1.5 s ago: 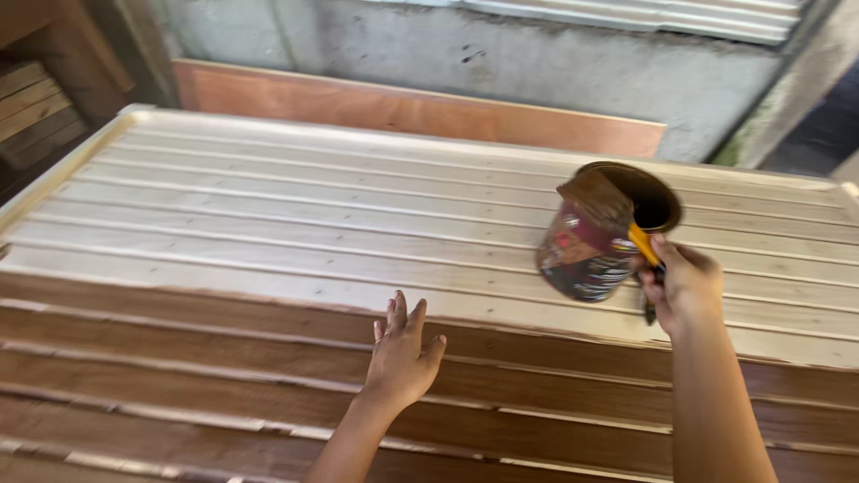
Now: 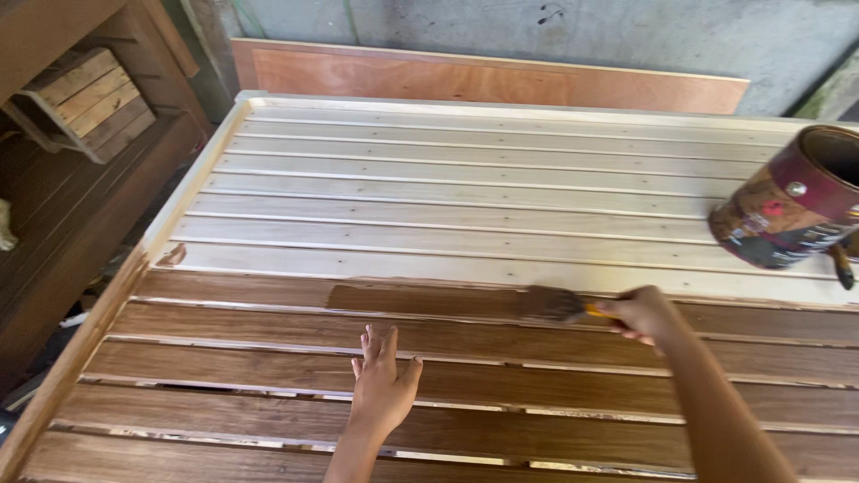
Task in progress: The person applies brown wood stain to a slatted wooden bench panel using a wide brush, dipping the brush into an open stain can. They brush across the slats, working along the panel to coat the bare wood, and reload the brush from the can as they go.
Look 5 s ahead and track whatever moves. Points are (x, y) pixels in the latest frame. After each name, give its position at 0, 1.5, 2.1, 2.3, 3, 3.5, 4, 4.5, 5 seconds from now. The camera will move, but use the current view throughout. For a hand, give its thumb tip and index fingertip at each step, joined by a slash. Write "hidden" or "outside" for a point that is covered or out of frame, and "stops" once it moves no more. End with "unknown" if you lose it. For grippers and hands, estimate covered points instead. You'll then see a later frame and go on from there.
wide paintbrush with yellow handle: (569, 306) (223, 277) (416, 303) (273, 282) (290, 274) (271, 260) (195, 257) (268, 272) (218, 235)
left hand: (417, 360)/(389, 328) (230, 351)/(208, 323) (246, 331)/(227, 307) (217, 341)/(195, 318) (195, 341)/(174, 319) (188, 338)/(166, 318) (183, 346)/(161, 323) (198, 339)/(178, 319) (188, 363)/(164, 336)
right hand: (598, 306)/(605, 319) (240, 276)/(250, 276) (430, 298)/(441, 304) (286, 278)/(298, 278) (306, 271)/(317, 269) (290, 271)/(293, 262) (210, 264)/(206, 254) (286, 287)/(283, 279) (240, 234)/(239, 227)

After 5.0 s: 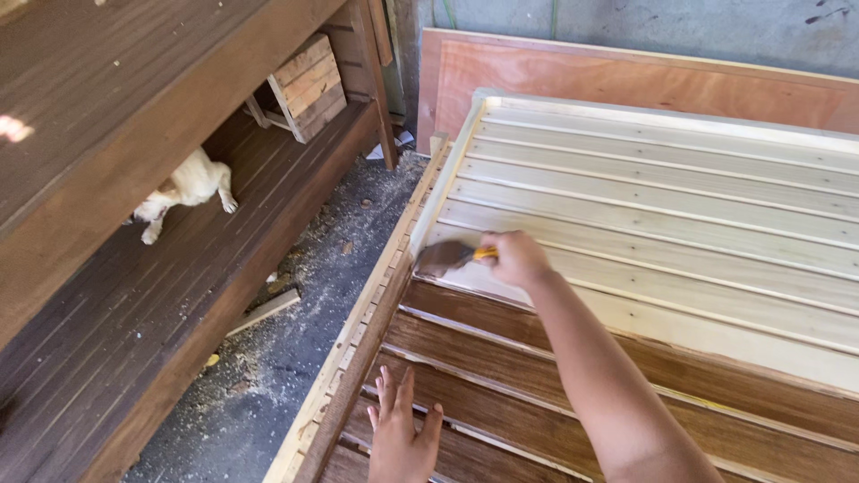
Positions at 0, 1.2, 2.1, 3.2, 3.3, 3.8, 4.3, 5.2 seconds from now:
wide paintbrush with yellow handle: (459, 255) (441, 294) (422, 329) (352, 464) (394, 365) (470, 296) (480, 272) (471, 285)
left hand: (436, 409)/(405, 367) (414, 386)/(384, 355) (406, 389)/(375, 357) (293, 407)/(272, 374) (281, 417)/(260, 384) (351, 410)/(328, 373) (390, 418)/(361, 376) (462, 412)/(434, 365)
right hand: (484, 258)/(483, 249) (457, 308)/(458, 320) (442, 344)/(444, 345) (397, 476)/(394, 468) (428, 389)/(435, 392) (489, 317)/(496, 310) (510, 289)/(497, 266) (506, 297)/(485, 283)

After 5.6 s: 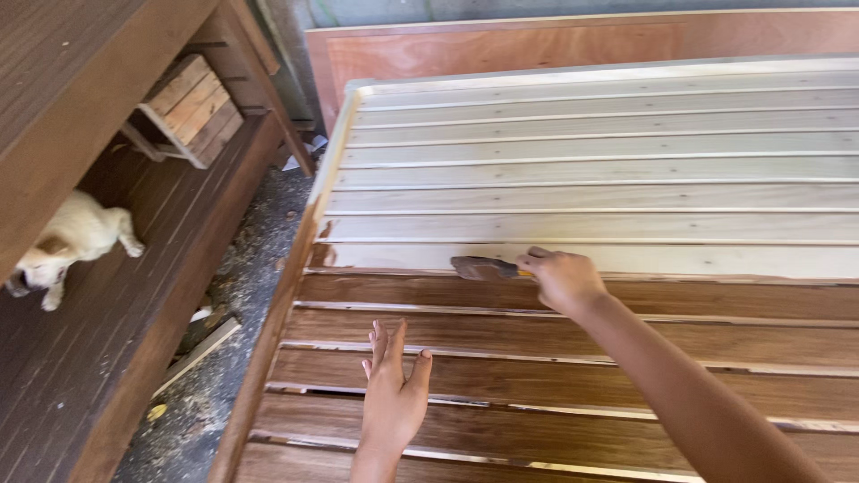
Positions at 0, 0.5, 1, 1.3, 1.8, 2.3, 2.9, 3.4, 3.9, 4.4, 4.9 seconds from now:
wide paintbrush with yellow handle: (501, 270) (782, 285) (533, 276) (375, 274) (595, 272) (592, 297) (418, 299) (696, 313) (838, 313) (522, 287) (333, 290)
left hand: (425, 353)/(399, 323) (558, 345)/(524, 312) (482, 361)/(453, 328) (389, 392)/(358, 355) (456, 368)/(423, 339) (443, 368)/(412, 340) (413, 385)/(382, 352) (500, 361)/(467, 327) (490, 357)/(461, 327) (429, 374)/(401, 344) (353, 401)/(325, 372)
right hand: (551, 281)/(521, 263) (836, 305)/(820, 289) (557, 286)/(540, 262) (387, 284)/(383, 273) (647, 292)/(619, 269) (614, 309)/(624, 308) (452, 305)/(431, 291) (751, 328)/(728, 312) outside (542, 298)/(539, 281) (356, 287)/(350, 279)

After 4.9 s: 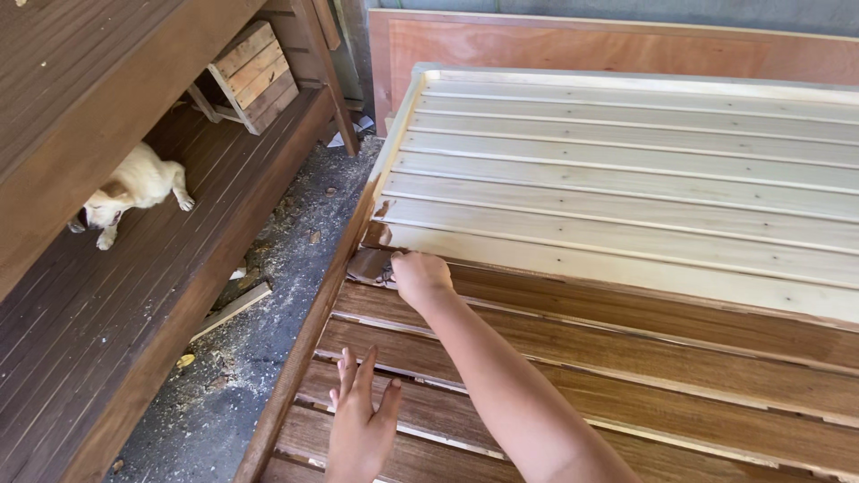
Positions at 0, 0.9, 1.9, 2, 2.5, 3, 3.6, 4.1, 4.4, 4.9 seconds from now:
wide paintbrush with yellow handle: (383, 270) (591, 297) outside outside outside (693, 350) outside outside outside outside
left hand: (394, 381)/(369, 349) (499, 366)/(468, 329) (761, 403)/(711, 354) (772, 409)/(719, 360) (742, 434)/(696, 380) (691, 421)/(649, 370) outside/(829, 399) outside/(858, 411) outside/(823, 411) outside/(850, 419)
right hand: (406, 270)/(400, 261) (618, 307)/(608, 295) outside outside outside (720, 399)/(716, 392) outside outside outside outside

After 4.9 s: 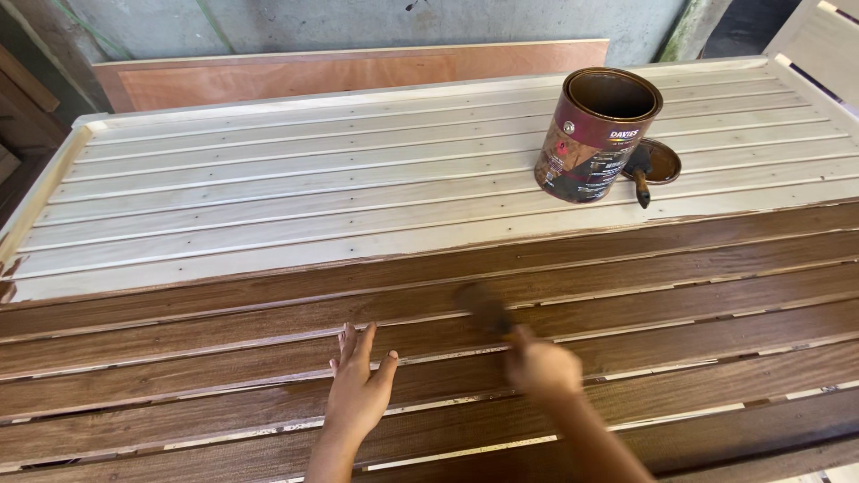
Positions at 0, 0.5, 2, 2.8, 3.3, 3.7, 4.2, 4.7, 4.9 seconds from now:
wide paintbrush with yellow handle: (495, 317) (504, 315) (264, 334) (568, 320) (519, 343) (788, 334) (543, 362) (479, 371) (573, 360)
left hand: (395, 354)/(369, 325) (310, 380)/(285, 354) (249, 415)/(215, 382) (374, 383)/(345, 350) (462, 368)/(429, 336) (524, 382)/(488, 350) (486, 397)/(447, 363) (469, 406)/(430, 371) (508, 390)/(469, 354)
right hand: (513, 348)/(523, 341) (503, 345)/(523, 340) (292, 374)/(290, 347) (565, 345)/(591, 350) (540, 373)/(543, 359) (794, 358)/(812, 360) (562, 392)/(565, 373) (500, 368)/(507, 363) (596, 355)/(611, 344)

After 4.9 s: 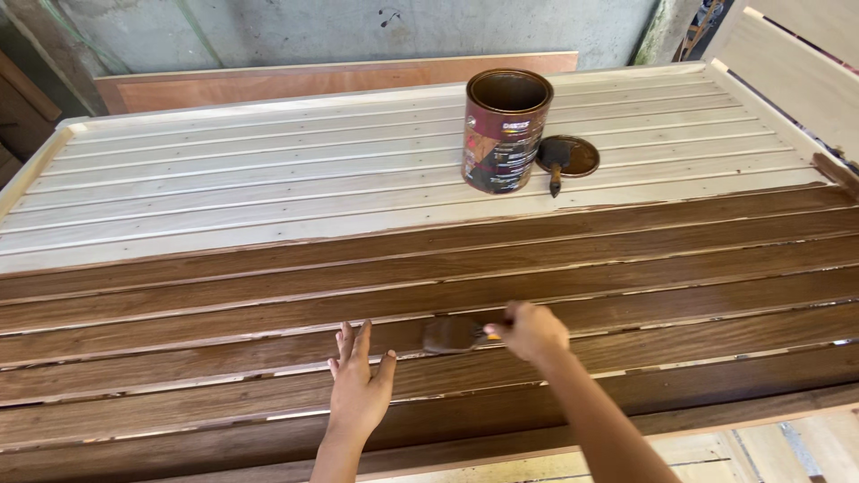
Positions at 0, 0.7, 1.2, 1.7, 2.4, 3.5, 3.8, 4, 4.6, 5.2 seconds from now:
wide paintbrush with yellow handle: (468, 334) (786, 299) (638, 309) (489, 329) (787, 301) (488, 320) (519, 324) (591, 318) (714, 310) (628, 320)
left hand: (391, 354)/(363, 323) (553, 320)/(519, 290) (530, 325)/(494, 298) (481, 352)/(444, 327) (583, 331)/(545, 310) (479, 374)/(440, 354) (511, 334)/(476, 311) (530, 324)/(498, 298) (549, 324)/(517, 298) (546, 315)/(514, 291)
right hand: (486, 328)/(507, 321) (812, 293)/(841, 279) (658, 302)/(664, 289) (502, 320)/(513, 313) (824, 301)/(836, 295) (494, 311)/(504, 301) (530, 316)/(540, 307) (608, 315)/(620, 305) (740, 307)/(754, 298) (652, 320)/(661, 309)

